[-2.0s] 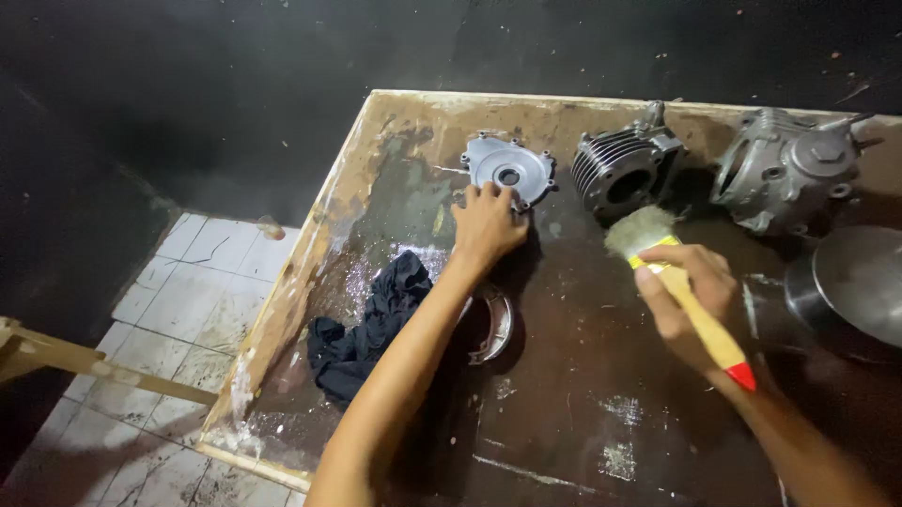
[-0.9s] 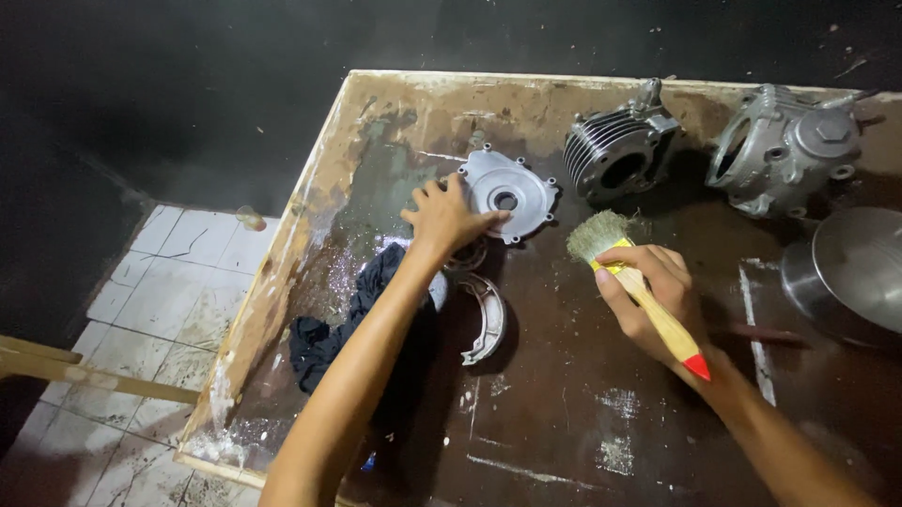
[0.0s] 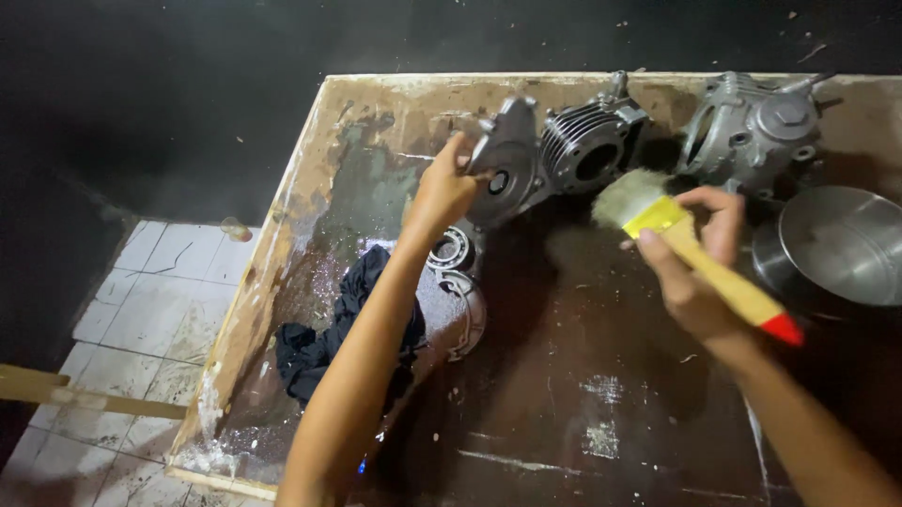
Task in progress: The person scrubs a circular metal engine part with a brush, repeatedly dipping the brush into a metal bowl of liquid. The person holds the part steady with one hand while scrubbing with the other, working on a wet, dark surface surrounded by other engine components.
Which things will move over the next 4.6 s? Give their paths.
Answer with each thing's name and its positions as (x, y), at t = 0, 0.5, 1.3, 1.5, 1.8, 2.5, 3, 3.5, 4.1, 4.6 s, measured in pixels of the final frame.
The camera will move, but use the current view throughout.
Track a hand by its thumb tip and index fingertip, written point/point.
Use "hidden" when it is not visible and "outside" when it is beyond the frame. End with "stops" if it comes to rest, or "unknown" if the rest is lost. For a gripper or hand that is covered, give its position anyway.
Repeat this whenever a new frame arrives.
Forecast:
round silver engine cover: (503, 166) (613, 311) (608, 329) (611, 331) (616, 328) (575, 269) (579, 275) stops
yellow paintbrush with red tip: (688, 249) outside outside outside (827, 263) (661, 246) (650, 263) (653, 272) (675, 276) (670, 286)
left hand: (490, 174)/(463, 136) (562, 328)/(575, 321) (542, 324)/(579, 316) (548, 336)/(594, 318) (574, 370)/(605, 331) (588, 346)/(577, 286) (594, 354)/(546, 252) (591, 351)/(546, 250) (590, 351)/(551, 258) (590, 349)/(552, 255)
right hand: (646, 236)/(681, 199) outside outside outside (835, 255)/(823, 263) (659, 239)/(658, 240) (654, 251)/(653, 260) (652, 255)/(658, 270) (684, 243)/(681, 275) (681, 255)/(675, 281)

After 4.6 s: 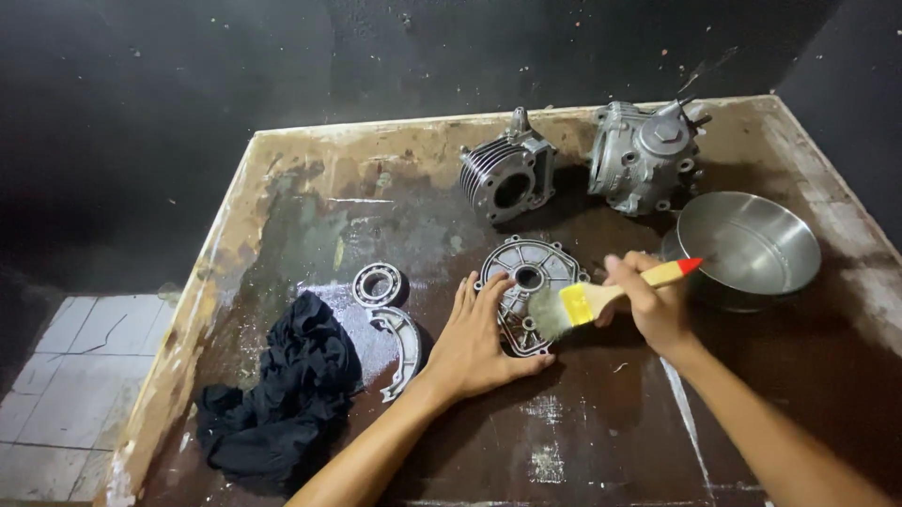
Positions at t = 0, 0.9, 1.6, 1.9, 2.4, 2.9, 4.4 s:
yellow paintbrush with red tip: (610, 293) (608, 276) (574, 293) (571, 297) (570, 300) (604, 293) (591, 307)
right hand: (615, 263)/(614, 288) (619, 252)/(616, 279) (578, 278)/(577, 294) (567, 290)/(569, 303) (566, 291)/(574, 308) (606, 269)/(607, 293) (595, 283)/(600, 310)

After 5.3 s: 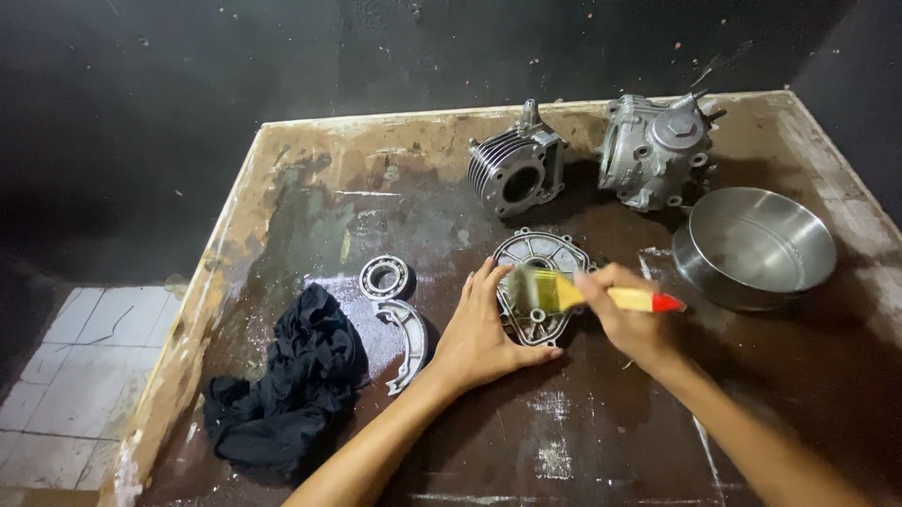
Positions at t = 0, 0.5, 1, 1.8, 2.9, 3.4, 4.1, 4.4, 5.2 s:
yellow paintbrush with red tip: (588, 294) (597, 284) (617, 276) (627, 290) (628, 296) (626, 282) (617, 293) (618, 293) (623, 287)
right hand: (582, 284)/(583, 299) (591, 271)/(588, 282) (622, 252)/(620, 277) (634, 259)/(632, 290) (631, 265)/(631, 294) (635, 251)/(629, 274) (624, 264)/(626, 292) (626, 261)/(621, 289) (632, 260)/(631, 285)

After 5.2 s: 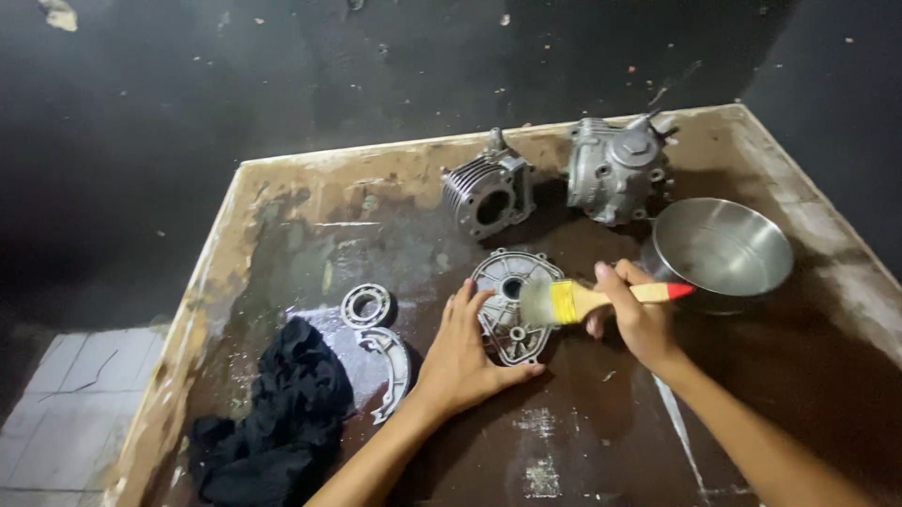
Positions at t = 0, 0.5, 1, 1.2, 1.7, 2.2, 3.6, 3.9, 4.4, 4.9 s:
round silver engine cover: (517, 304) (518, 304) (519, 304) (517, 305) (517, 305) (518, 305) (480, 312) (494, 308) (516, 301) (519, 301)
yellow paintbrush with red tip: (598, 299) (612, 282) (599, 299) (601, 297) (614, 285) (598, 300) (720, 208) (739, 198) (593, 288) (607, 283)
left hand: (537, 374)/(487, 287) (538, 371)/(487, 286) (537, 371)/(487, 286) (536, 373)/(488, 288) (538, 371)/(486, 287) (536, 373)/(486, 287) (498, 378)/(445, 297) (511, 372)/(458, 292) (537, 367)/(485, 283) (539, 367)/(488, 281)
right hand: (604, 272)/(605, 297) (624, 255)/(621, 278) (605, 270)/(603, 296) (605, 273)/(605, 296) (621, 257)/(617, 284) (598, 273)/(602, 300) (709, 179)/(720, 208) (740, 165)/(738, 185) (597, 260)/(598, 285) (606, 259)/(608, 287)

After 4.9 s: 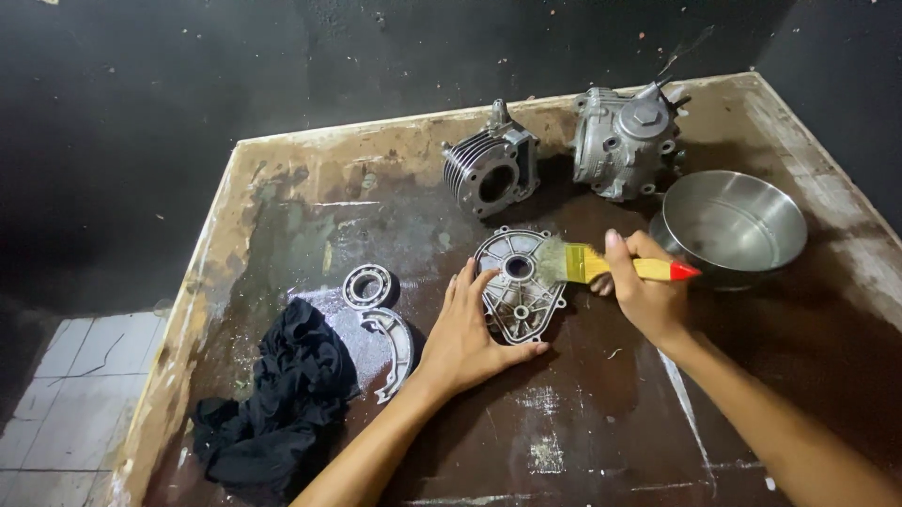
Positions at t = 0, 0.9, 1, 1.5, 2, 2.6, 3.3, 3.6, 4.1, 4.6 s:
yellow paintbrush with red tip: (612, 265) (611, 267) (595, 285) (596, 265) (581, 271) (569, 268) (564, 290) (585, 279) (607, 281) (605, 298)
right hand: (610, 240)/(613, 269) (606, 245)/(612, 268) (593, 263)/(594, 287) (594, 247)/(593, 267) (578, 255)/(576, 269) (562, 265)/(559, 268) (562, 282)/(565, 293) (588, 263)/(590, 281) (609, 256)/(614, 285) (604, 271)/(614, 300)

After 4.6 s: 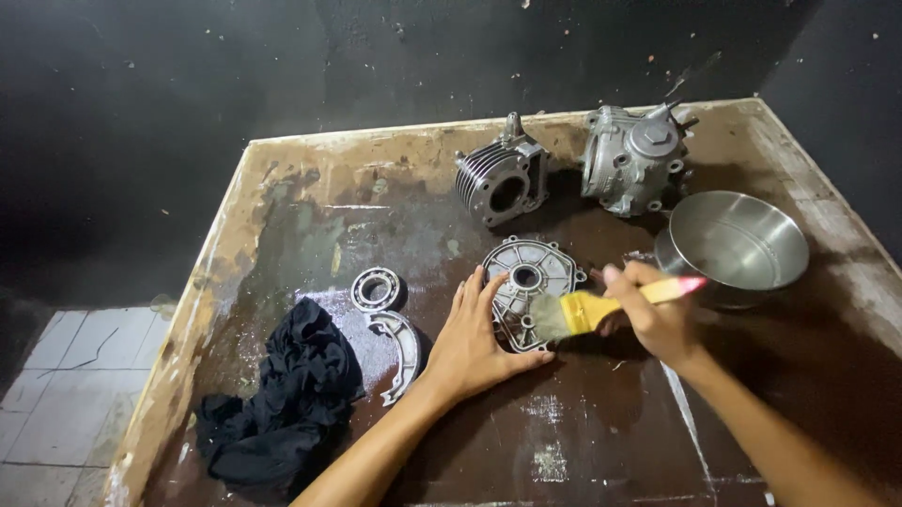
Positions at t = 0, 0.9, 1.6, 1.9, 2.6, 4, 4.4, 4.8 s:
yellow paintbrush with red tip: (613, 304) (613, 295) (629, 275) (620, 279) (574, 287) (600, 299) (581, 310) (576, 316)
right hand: (613, 278)/(622, 307) (614, 267)/(618, 298) (631, 248)/(629, 277) (623, 254)/(619, 277) (574, 269)/(575, 286) (600, 278)/(599, 301) (575, 296)/(576, 310) (568, 298)/(572, 312)

